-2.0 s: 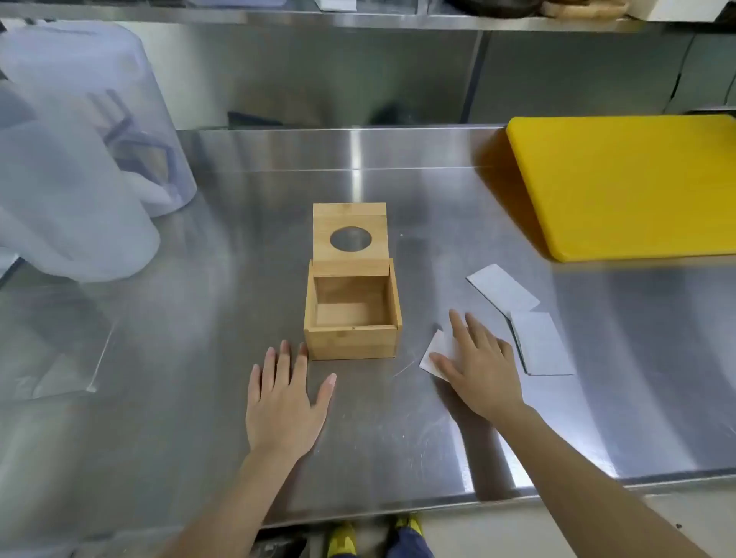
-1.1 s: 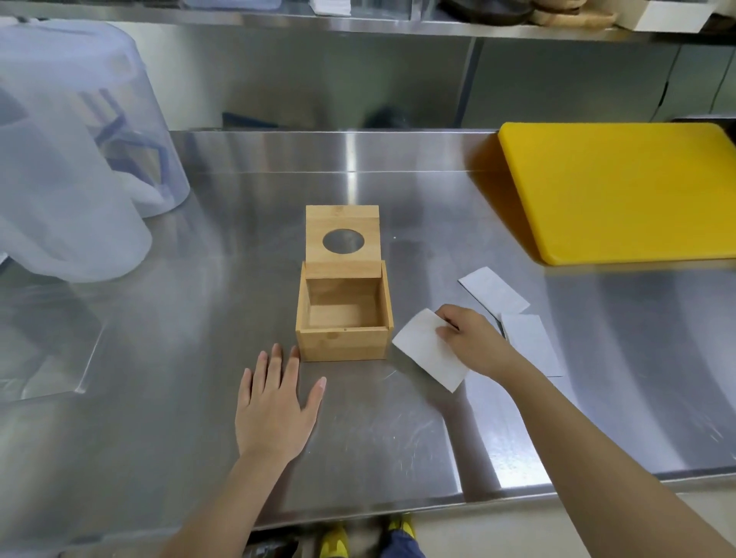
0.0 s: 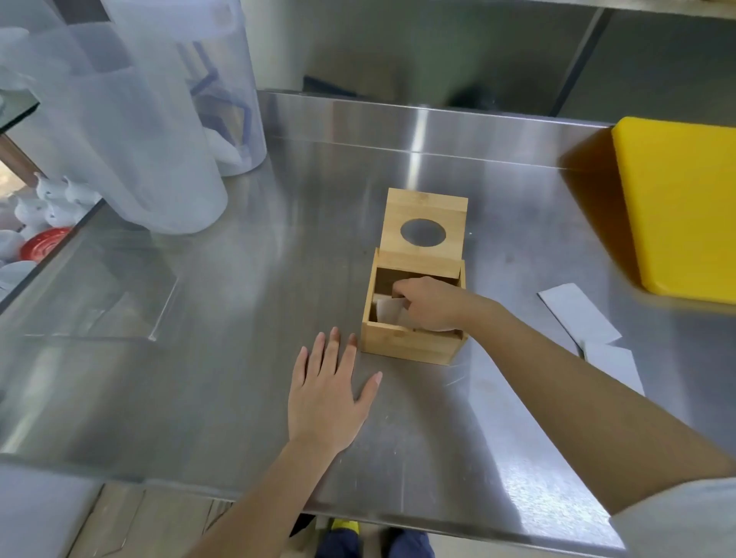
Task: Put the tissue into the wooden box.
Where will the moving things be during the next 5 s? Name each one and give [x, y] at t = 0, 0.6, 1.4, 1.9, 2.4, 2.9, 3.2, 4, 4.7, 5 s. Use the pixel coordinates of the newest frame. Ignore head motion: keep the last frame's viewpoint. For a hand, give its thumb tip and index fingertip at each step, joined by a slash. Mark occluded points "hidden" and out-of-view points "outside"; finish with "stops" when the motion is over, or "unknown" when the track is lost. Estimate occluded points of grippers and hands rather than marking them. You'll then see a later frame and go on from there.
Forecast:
folded white tissue: [615, 366] [615, 366] [615, 366] [615, 366] [615, 384] [621, 375] [606, 306] [417, 312] [394, 310] [393, 312]
left hand: [376, 370]/[351, 335] [375, 370]/[352, 334] [374, 372]/[350, 338] [373, 373]/[350, 342] [372, 376]/[348, 344] [372, 376]/[348, 344] [375, 374]/[350, 339] [373, 373]/[348, 349] [371, 376]/[346, 357] [372, 375]/[347, 358]
right hand: [406, 308]/[397, 313] [388, 311]/[384, 304] [393, 300]/[393, 297] [586, 319]/[592, 304] [607, 390]/[647, 396] [617, 386]/[633, 372] [593, 315]/[606, 284] [431, 290]/[418, 298] [407, 301]/[400, 312] [400, 303]/[402, 315]

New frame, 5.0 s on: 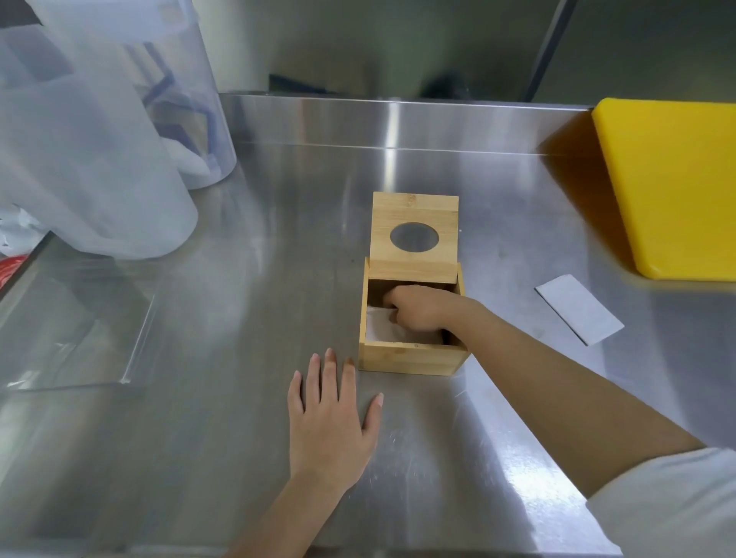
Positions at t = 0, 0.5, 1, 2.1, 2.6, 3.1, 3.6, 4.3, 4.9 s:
folded white tissue: [391, 327] [382, 326] [408, 328] [408, 328] [408, 328] [408, 328] hidden hidden hidden
folded white tissue: [580, 309] [580, 309] hidden [559, 284] [440, 276] [417, 327] [395, 325] [380, 326] [375, 328]
right hand: [396, 313]/[399, 326] [395, 316]/[390, 309] [525, 239]/[515, 232] [574, 280]/[566, 279] [451, 257]/[449, 268] [429, 309]/[424, 318] [416, 324]/[413, 332] [391, 318]/[388, 309] [389, 341]/[386, 337]

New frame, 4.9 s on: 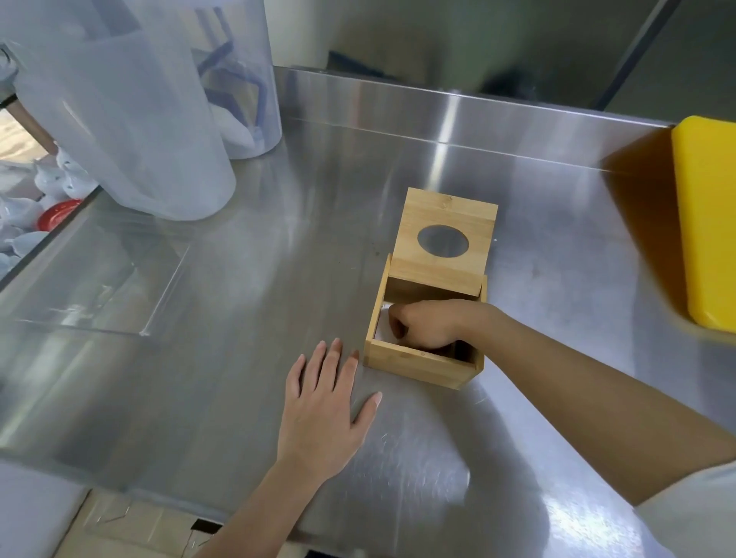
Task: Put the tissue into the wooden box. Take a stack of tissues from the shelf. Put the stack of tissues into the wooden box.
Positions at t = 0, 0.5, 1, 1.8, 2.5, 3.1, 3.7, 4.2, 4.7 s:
folded white tissue: [386, 327] [421, 328] stops
stack of white tissues: hidden outside outside outside outside outside [506, 17] [485, 150] [452, 259]
left hand: [372, 394]/[350, 366] [349, 318]/[351, 272] outside outside outside outside/[457, 11] [486, 16]/[462, 55] [445, 146]/[443, 154] [410, 260]/[415, 263]
right hand: [398, 342]/[396, 338] [437, 284]/[418, 266] outside outside outside outside [537, 28]/[537, 34] [522, 157]/[512, 163] [491, 263]/[475, 271]

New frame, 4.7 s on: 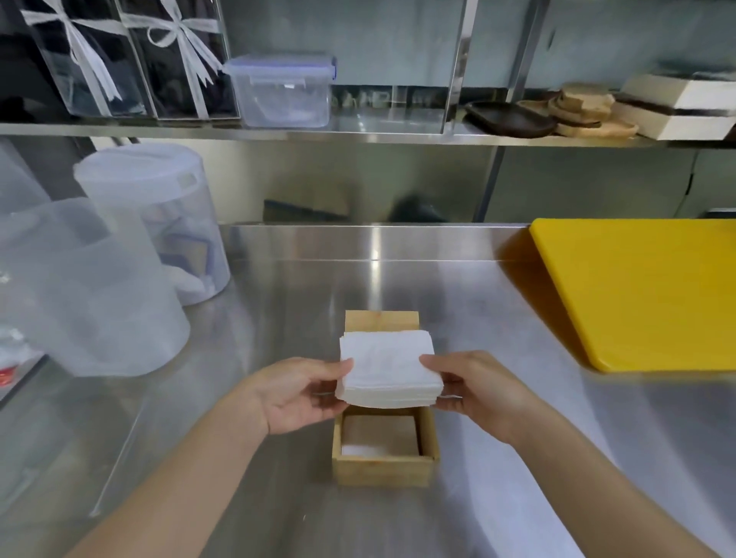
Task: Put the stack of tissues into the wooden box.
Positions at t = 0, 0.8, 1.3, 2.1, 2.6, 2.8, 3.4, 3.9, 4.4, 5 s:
stack of white tissues: [389, 368] [382, 414] [388, 420] [382, 427] [393, 425] [386, 427] [387, 430] [385, 440] [386, 425] [381, 414]
wooden lid with oval hole: [382, 322] [382, 322] [382, 322] [382, 322] [382, 322] [382, 322] [382, 322] [382, 322] [382, 322] [386, 347]
left hand: [356, 377]/[361, 377] [368, 402]/[350, 388] [382, 390]/[361, 382] [364, 408]/[363, 407] [376, 424]/[368, 416] [361, 429]/[359, 418] [354, 422]/[364, 419] [379, 423]/[382, 426] [366, 432]/[330, 439] [348, 369]/[350, 351]
right hand: [420, 364]/[410, 373] [414, 405]/[414, 401] [403, 415]/[418, 415] [419, 414]/[414, 402] [412, 425]/[410, 412] [420, 420]/[426, 422] [420, 415]/[412, 418] [399, 425]/[398, 433] [410, 421]/[443, 430] [417, 370]/[412, 355]

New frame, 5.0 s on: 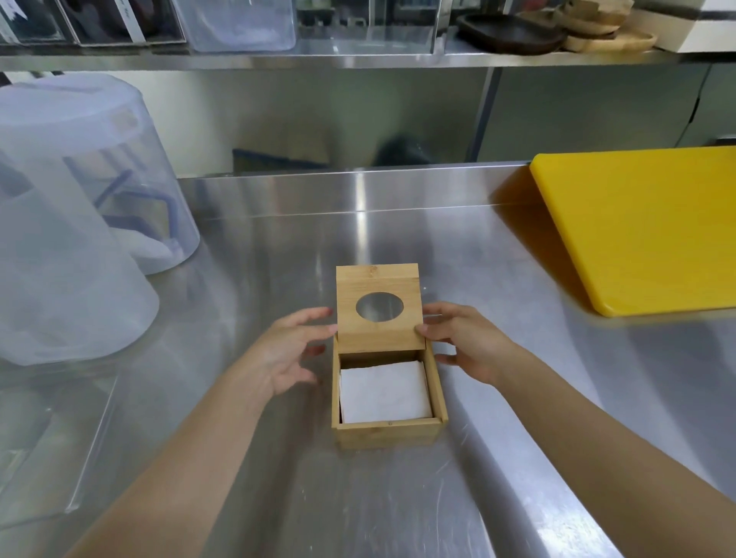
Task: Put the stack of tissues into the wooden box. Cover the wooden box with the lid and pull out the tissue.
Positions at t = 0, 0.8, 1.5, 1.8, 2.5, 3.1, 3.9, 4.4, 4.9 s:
wooden lid with oval hole: [379, 307] [389, 336] [387, 376] [386, 375] [379, 372] [372, 374] [373, 375] [375, 374] [381, 376]
left hand: [340, 334]/[340, 314] [340, 310]/[363, 328] [368, 426]/[348, 328] [400, 395]/[353, 313] [407, 414]/[364, 324] [405, 414]/[364, 321] [405, 409]/[361, 322] [404, 409]/[363, 326] [376, 374]/[369, 375]
right hand: [415, 331]/[409, 314] [427, 309]/[408, 324] [414, 422]/[401, 339] [411, 394]/[411, 332] [387, 385]/[370, 365] [363, 364]/[374, 361] [377, 375]/[391, 389] [393, 372]/[392, 382] [375, 367]/[380, 370]

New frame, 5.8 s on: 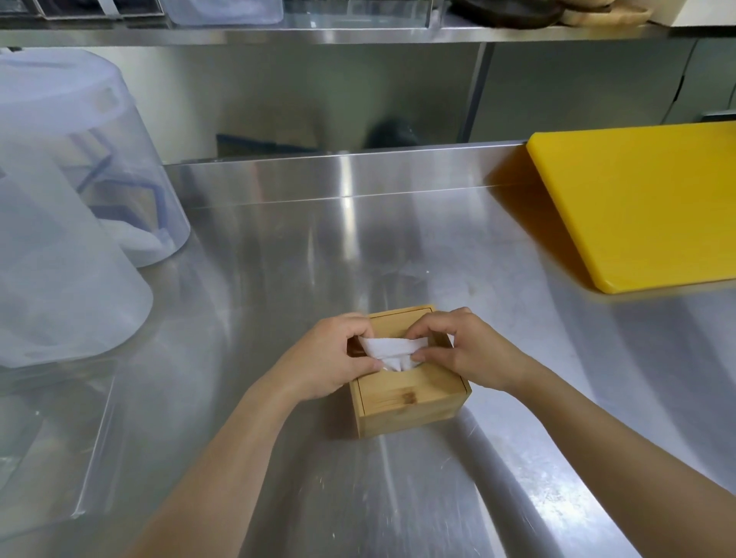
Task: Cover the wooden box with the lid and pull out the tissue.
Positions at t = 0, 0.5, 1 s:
left hand: [383, 365]/[366, 358] [386, 351]/[373, 366] [381, 334]/[375, 343]
right hand: [409, 353]/[399, 344] [404, 340]/[390, 337] [421, 336]/[417, 331]

